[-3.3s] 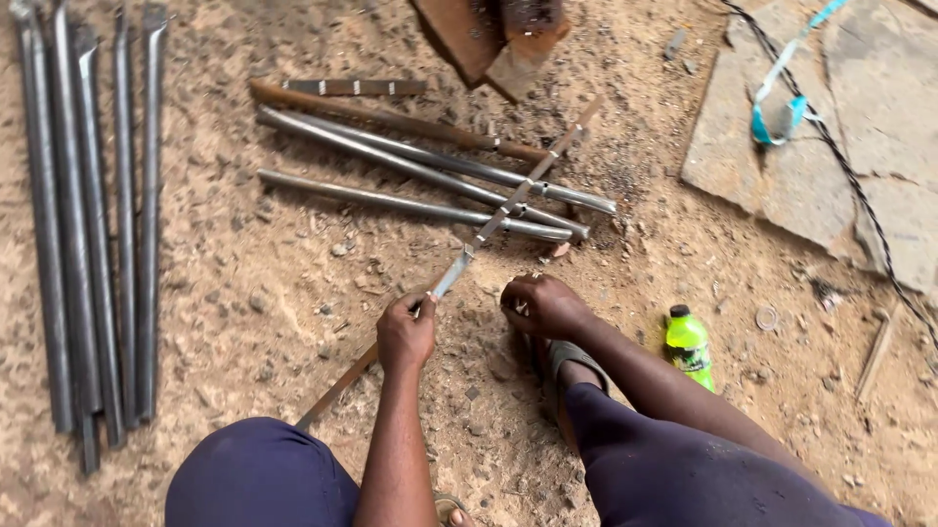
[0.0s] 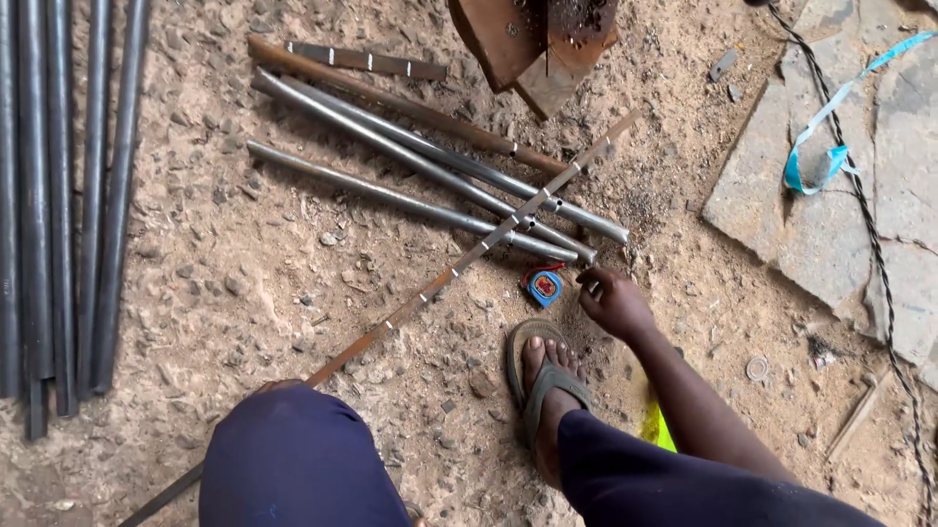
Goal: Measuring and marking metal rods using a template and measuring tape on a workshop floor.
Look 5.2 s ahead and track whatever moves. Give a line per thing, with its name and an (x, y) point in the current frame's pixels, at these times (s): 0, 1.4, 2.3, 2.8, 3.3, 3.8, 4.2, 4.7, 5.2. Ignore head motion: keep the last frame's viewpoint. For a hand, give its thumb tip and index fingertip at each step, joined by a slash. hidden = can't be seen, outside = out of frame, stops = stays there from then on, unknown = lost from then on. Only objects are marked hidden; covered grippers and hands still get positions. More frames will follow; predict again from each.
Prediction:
small blue and white tape measure: (545, 287) (559, 278) (449, 254) (298, 352) (214, 433) (216, 436) (214, 436) (218, 440) (227, 432)
small white chalk piece: hidden (641, 323) hidden hidden hidden hidden hidden hidden (355, 351)
right hand: (581, 289)/(581, 283) (635, 328)/(632, 320) (494, 270)/(480, 249) (367, 340)/(373, 336) (378, 315)/(385, 311) (381, 311)/(389, 309) (408, 308)/(408, 309) (362, 351)/(366, 355) (355, 351)/(356, 345)

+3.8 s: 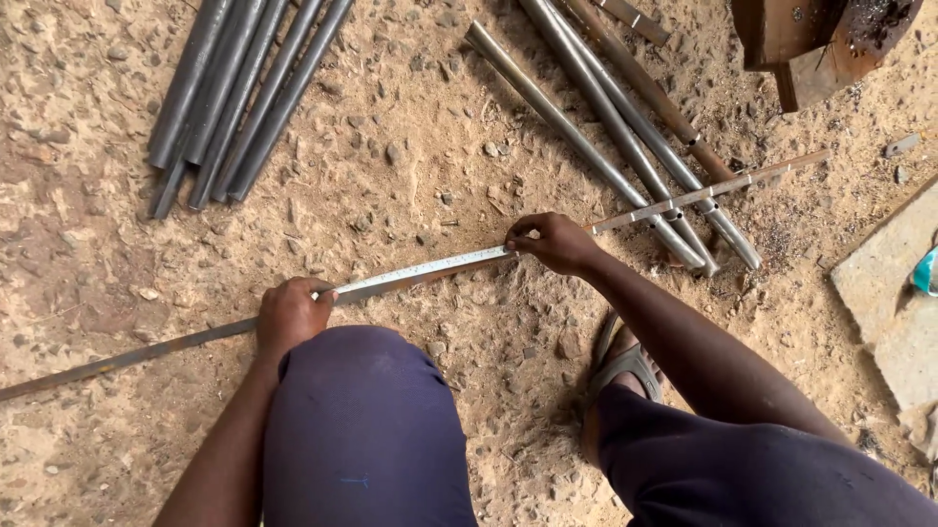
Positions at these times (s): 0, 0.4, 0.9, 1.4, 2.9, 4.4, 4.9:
small blue and white tape measure: (312, 297) (312, 296) (313, 301) (321, 298) (336, 294) (580, 150) (647, 123)
small white chalk piece: hidden hidden hidden (486, 269) (433, 279) (775, 275) (775, 275)
left hand: (334, 293)/(331, 295) (336, 292)/(333, 294) (337, 296)/(334, 297) (344, 295)/(339, 295) (360, 289)/(353, 292) (569, 177)/(562, 142) (544, 244)/(537, 232)
right hand: (509, 245)/(510, 246) (546, 251)/(542, 251) (489, 273)/(486, 278) (477, 270)/(476, 266) (425, 278)/(426, 276) (778, 343)/(777, 333) (790, 287)/(789, 272)

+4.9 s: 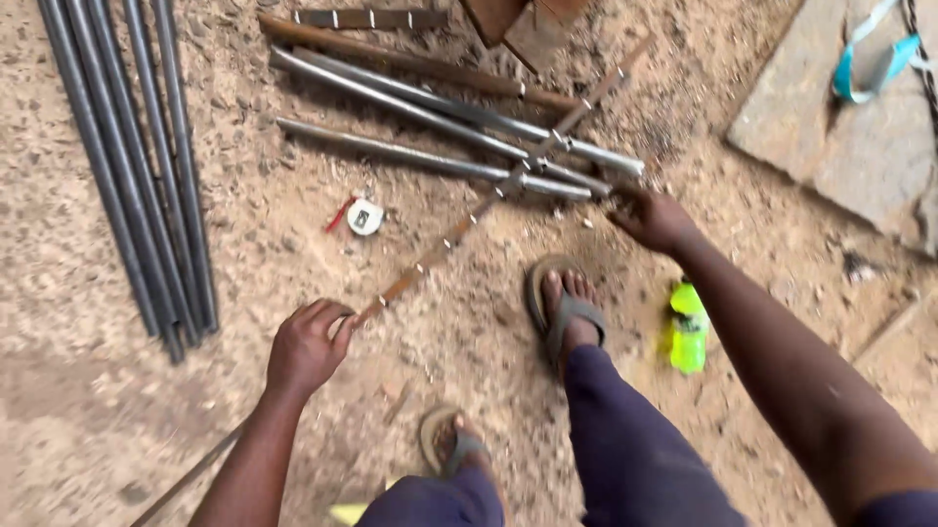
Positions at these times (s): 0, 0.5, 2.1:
left hand: (355, 320)/(349, 312) outside unknown
right hand: (612, 216)/(617, 197) (790, 517)/outside unknown

